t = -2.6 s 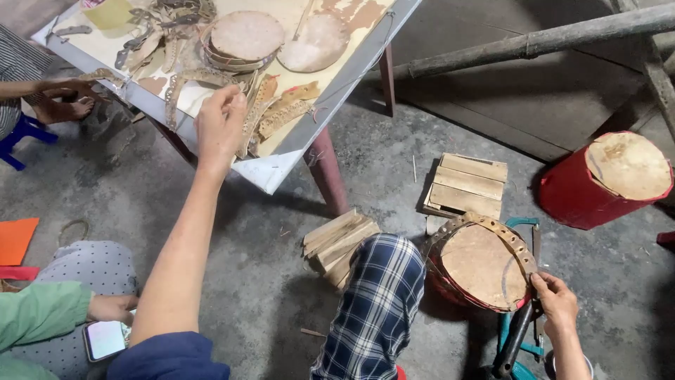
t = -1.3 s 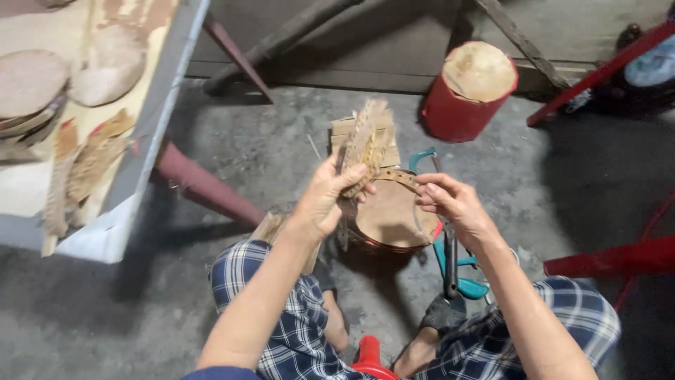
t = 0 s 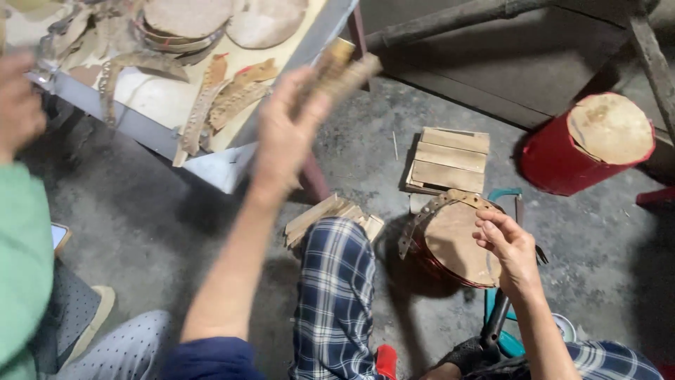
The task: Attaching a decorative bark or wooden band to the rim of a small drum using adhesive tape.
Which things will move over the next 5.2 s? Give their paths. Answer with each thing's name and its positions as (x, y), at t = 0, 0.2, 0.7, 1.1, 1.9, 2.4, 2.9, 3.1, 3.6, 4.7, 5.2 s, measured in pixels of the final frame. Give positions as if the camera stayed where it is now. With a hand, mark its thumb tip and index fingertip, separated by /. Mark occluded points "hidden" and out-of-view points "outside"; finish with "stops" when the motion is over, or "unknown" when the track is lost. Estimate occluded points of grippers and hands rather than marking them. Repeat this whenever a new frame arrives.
long curved perforated band: (456, 196) (456, 196) (456, 196) (456, 196) (456, 196) (456, 196) (456, 196) (479, 175) (487, 169) stops
bundle of tan perforated strips: (332, 79) (247, 42) (235, 76) (235, 76) (235, 76) hidden hidden hidden hidden hidden hidden
short brown scalloped strip: (154, 64) (154, 64) (208, 59) (197, 70) (496, 196) (475, 206) (585, 189) (551, 206) (533, 200) (539, 201) (540, 206)
left hand: (331, 94)/(317, 67) (250, 65)/(238, 36) (195, 55)/(197, 64) (187, 53)/(198, 48) (473, 198)/(477, 187) (457, 208)/(458, 206) (417, 188)/(409, 186) (411, 200)/(408, 199) (423, 209)/(422, 199) (424, 210)/(419, 204) (423, 210)/(419, 205)
right hand: (485, 223)/(482, 214) (480, 229)/(475, 222) (481, 234)/(476, 228) (483, 235)/(479, 228) (518, 206)/(517, 190) (507, 200)/(511, 195) (556, 210)/(557, 211) (538, 220)/(537, 221) (525, 223)/(527, 221) (529, 221)/(530, 220) (533, 222)/(534, 221)

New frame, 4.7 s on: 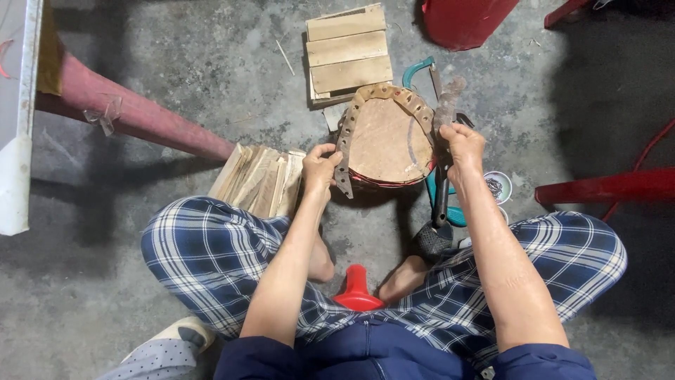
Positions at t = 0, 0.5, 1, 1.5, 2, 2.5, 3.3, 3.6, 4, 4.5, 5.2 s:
short brown scalloped strip: (448, 103) (450, 108) (452, 109) (452, 106) (458, 92) (371, 166) (482, 126) (468, 129) (463, 130) (447, 132) (445, 134)
left hand: (341, 155)/(335, 149) (340, 155)/(335, 150) (332, 154)/(330, 148) (329, 151)/(327, 146) (328, 148)/(324, 144) (327, 147)/(321, 137) (326, 153)/(326, 148) (330, 158)/(329, 153) (337, 163)/(335, 160) (341, 161)/(339, 160) (349, 164)/(336, 146)
right hand: (444, 128)/(445, 126) (448, 128)/(449, 125) (452, 127)/(452, 126) (451, 129)/(450, 128) (452, 120)/(451, 117) (392, 173)/(387, 164) (480, 128)/(481, 130) (450, 144)/(454, 146) (447, 142)/(449, 149) (436, 142)/(435, 151) (434, 143)/(433, 151)

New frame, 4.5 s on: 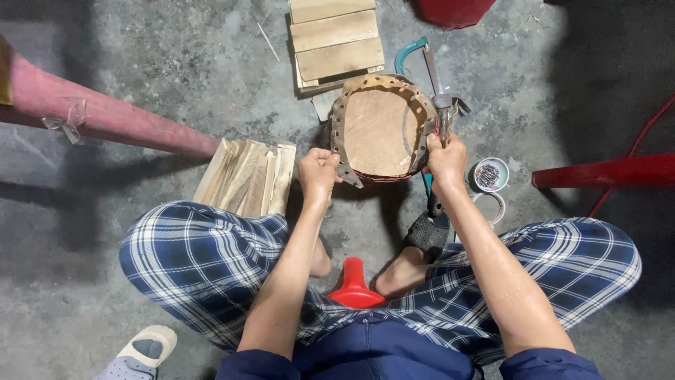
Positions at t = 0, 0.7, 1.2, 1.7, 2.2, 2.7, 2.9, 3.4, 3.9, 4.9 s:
long curved perforated band: (376, 80) (379, 80) (380, 80) (384, 81) (390, 103) (405, 124) (406, 118) (404, 121) (407, 121) (373, 99)
short brown scalloped strip: (445, 125) (443, 126) (441, 125) (473, 110) (448, 86) (429, 124) (423, 99) (426, 101) (426, 103) (437, 98)
left hand: (334, 157)/(332, 156) (343, 160)/(329, 141) (349, 159)/(329, 132) (337, 153)/(329, 137) (368, 121)/(361, 101) (395, 131)/(397, 139) (401, 122)/(402, 134) (395, 121)/(398, 135) (401, 122)/(408, 136) (345, 96)/(354, 107)
right hand: (433, 135)/(432, 145) (432, 137)/(430, 145) (427, 138)/(430, 147) (454, 120)/(453, 127) (440, 90)/(433, 85) (413, 121)/(425, 141) (417, 115)/(417, 133) (417, 115)/(414, 135) (414, 115)/(409, 132) (419, 125)/(407, 129)

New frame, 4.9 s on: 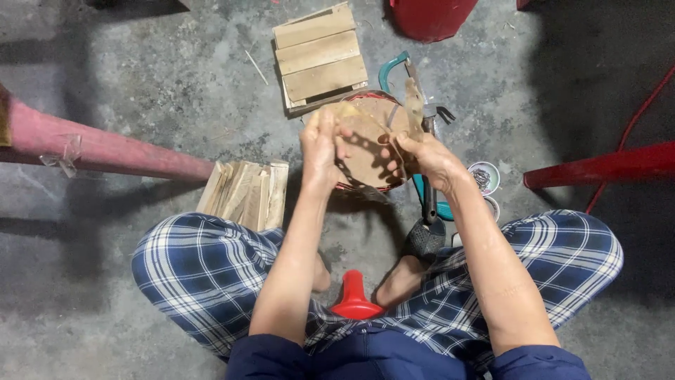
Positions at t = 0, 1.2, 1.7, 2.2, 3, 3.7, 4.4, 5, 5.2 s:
short brown scalloped strip: (413, 106) (400, 105) (413, 102) (434, 122) (400, 146) (366, 176) (443, 132) stops
left hand: (326, 110)/(336, 120) (339, 137)/(328, 117) (334, 137)/(325, 123) (333, 162)/(313, 142) (328, 158)/(315, 147) (321, 155)/(314, 146) (338, 182)/(328, 174) (328, 176)/(325, 175) (332, 175)/(328, 175)
right hand: (399, 132)/(390, 136) (413, 122)/(403, 112) (413, 117)/(411, 108) (428, 137)/(431, 130) (408, 148)/(403, 133) (374, 186)/(372, 165) (425, 142)/(433, 151) (425, 141)/(427, 147) (424, 138)/(426, 148)

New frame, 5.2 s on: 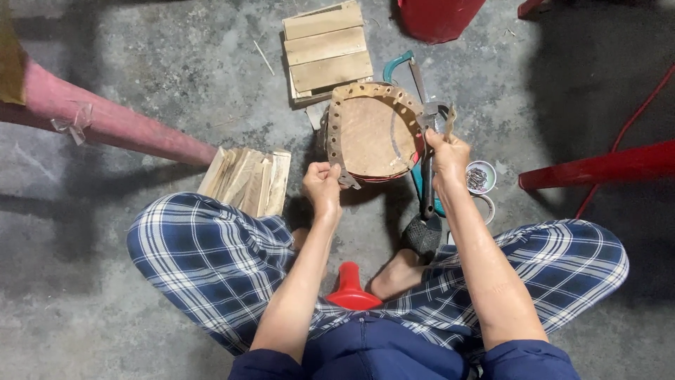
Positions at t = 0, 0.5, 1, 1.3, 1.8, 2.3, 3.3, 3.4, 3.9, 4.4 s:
long curved perforated band: (361, 90) (399, 103) (417, 145) (395, 149) (375, 118) (361, 125) (363, 96) (364, 96) (356, 91) (383, 50)
short brown scalloped strip: (449, 123) (440, 122) (434, 129) (429, 133) (484, 113) (452, 136) (444, 132) (441, 133) (447, 131) (446, 106)
left hand: (336, 165)/(332, 166) (392, 114)/(402, 84) (419, 146)/(412, 150) (406, 156)/(407, 161) (353, 132)/(353, 121) (321, 114)/(318, 109) (334, 109)/(333, 104) (332, 112)/(331, 109) (320, 120)/(325, 120) (364, 97)/(350, 79)
right hand: (430, 131)/(432, 141) (426, 138)/(433, 145) (429, 154)/(438, 166) (424, 151)/(432, 169) (470, 123)/(466, 138) (444, 131)/(439, 135) (435, 133)/(432, 138) (434, 135)/(430, 142) (436, 134)/(430, 138) (417, 125)/(420, 114)

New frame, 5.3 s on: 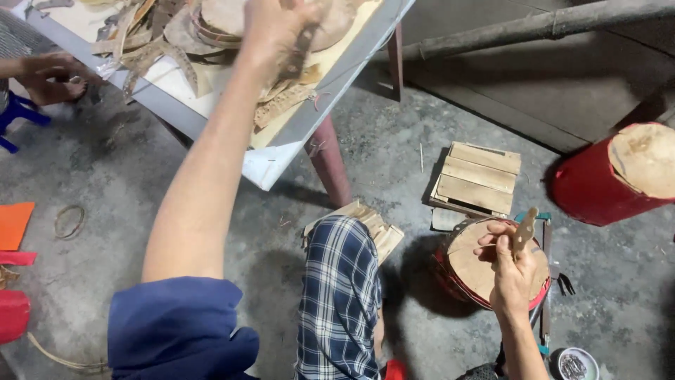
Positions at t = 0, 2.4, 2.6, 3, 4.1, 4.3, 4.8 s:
long curved perforated band: (304, 40) outside outside hidden hidden hidden hidden
short brown scalloped strip: (523, 233) (596, 274) (565, 269) (544, 239) (488, 249) (467, 248) (462, 249)
short dark brown perforated strip: hidden outside outside (457, 108) (454, 218) (458, 215) (460, 214)
left hand: (315, 18)/outside (159, 15)/(159, 6) outside (436, 137)/(448, 92) (443, 223)/(455, 208) (447, 221)/(455, 204) (450, 223)/(454, 203)
right hand: (502, 238)/(492, 228) (589, 270)/(580, 269) (562, 266)/(556, 268) (564, 247)/(525, 232) (501, 255)/(500, 250) (483, 253)/(484, 249) (478, 252)/(480, 251)

